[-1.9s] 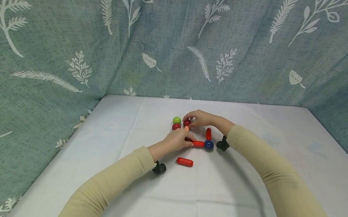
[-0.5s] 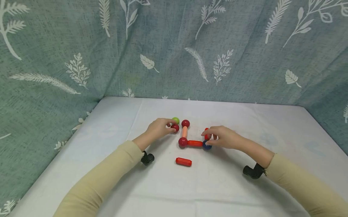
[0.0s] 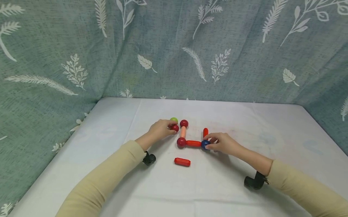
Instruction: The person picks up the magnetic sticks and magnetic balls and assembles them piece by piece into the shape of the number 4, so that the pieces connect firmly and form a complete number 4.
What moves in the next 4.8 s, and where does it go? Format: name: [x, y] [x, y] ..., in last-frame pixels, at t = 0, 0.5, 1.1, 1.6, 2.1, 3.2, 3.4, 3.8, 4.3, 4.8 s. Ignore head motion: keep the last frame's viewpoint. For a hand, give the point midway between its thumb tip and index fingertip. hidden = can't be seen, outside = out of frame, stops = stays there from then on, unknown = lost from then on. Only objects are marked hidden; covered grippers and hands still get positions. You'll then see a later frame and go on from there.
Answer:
dark red magnetic ball: [174, 128] [176, 123] [196, 116] [203, 119] [205, 123] stops
left hand: [170, 128] [172, 122] [192, 116] [199, 117] [200, 122] [189, 121] [184, 125] [180, 134] [182, 142] [183, 142]

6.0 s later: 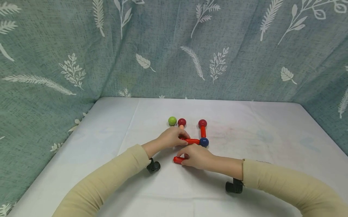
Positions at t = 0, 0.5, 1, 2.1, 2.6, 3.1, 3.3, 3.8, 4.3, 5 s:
red magnetic stick: [181, 161] [187, 162] [199, 160] [207, 155] [206, 155] stops
right hand: [173, 161] [177, 162] [189, 159] [200, 152] [200, 152] [198, 152] [198, 152] [202, 146] [197, 139] [196, 140]

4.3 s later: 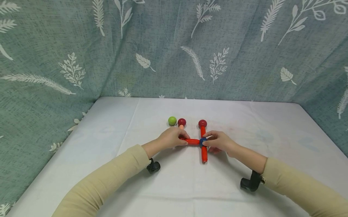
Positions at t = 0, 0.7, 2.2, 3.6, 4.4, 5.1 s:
green magnetic ball: [172, 121] [172, 121] [182, 163] [197, 169] [199, 167] [201, 167]
left hand: [182, 142] [167, 118] [175, 164] [192, 170] stops

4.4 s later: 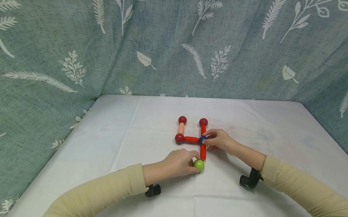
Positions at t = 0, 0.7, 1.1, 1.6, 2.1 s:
left hand: [192, 166] [193, 166] [190, 162] [174, 140] [173, 138]

